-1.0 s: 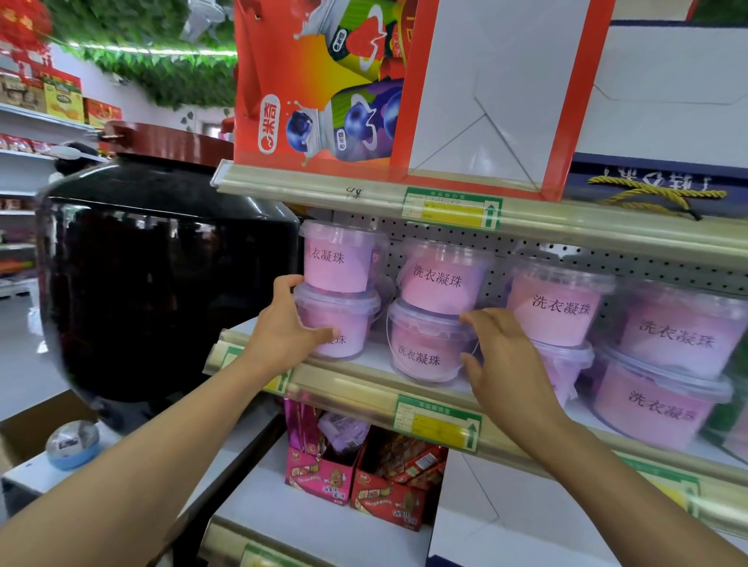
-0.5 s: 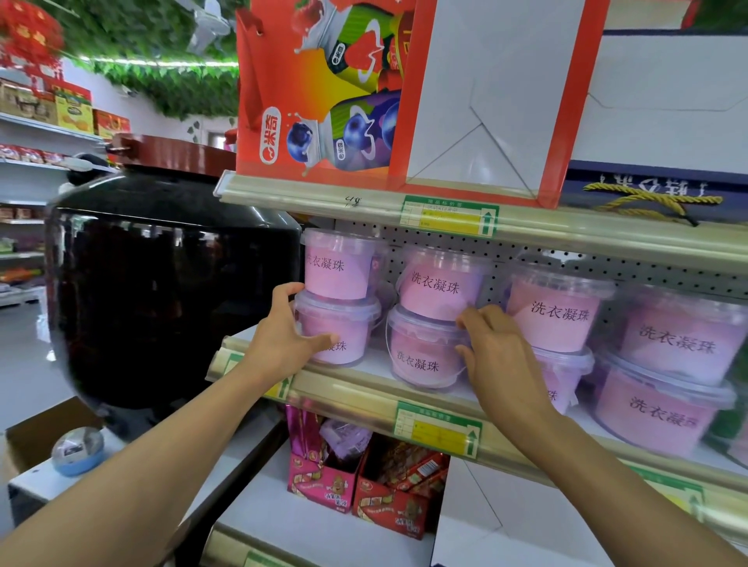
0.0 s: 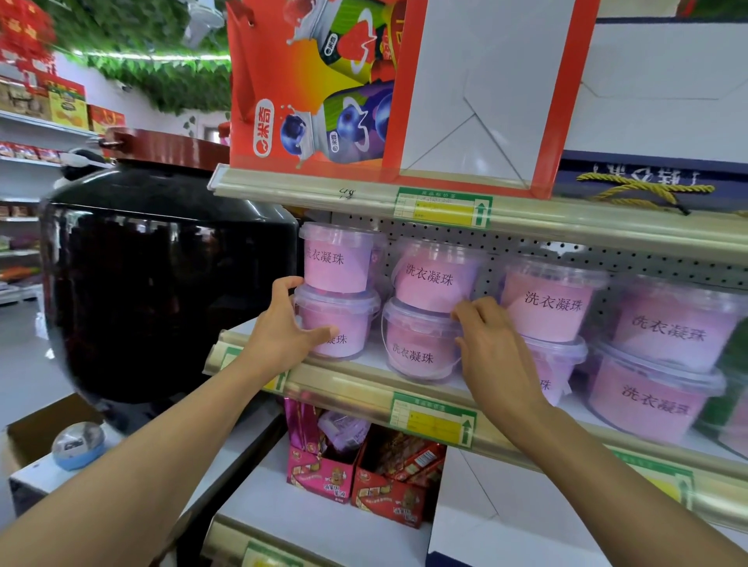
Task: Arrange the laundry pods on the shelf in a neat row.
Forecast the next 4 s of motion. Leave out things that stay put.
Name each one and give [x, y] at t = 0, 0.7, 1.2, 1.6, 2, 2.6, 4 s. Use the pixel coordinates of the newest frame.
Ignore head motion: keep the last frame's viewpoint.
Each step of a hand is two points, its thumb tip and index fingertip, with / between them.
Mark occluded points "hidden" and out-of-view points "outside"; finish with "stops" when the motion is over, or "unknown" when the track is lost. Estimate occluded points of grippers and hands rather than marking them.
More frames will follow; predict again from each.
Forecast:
pink laundry pod tub: [650, 395] [650, 395] [659, 397] [666, 399] [667, 400] outside outside
left hand: [338, 328]/[305, 278] [463, 376]/[478, 326] [515, 368]/[532, 345] [526, 367]/[536, 346] [521, 367]/[532, 345] [704, 440]/[734, 392] outside
right hand: [478, 365]/[462, 330] [646, 397]/[647, 351] [705, 412]/[700, 381] [702, 408]/[704, 384] [711, 425]/[706, 389] outside outside

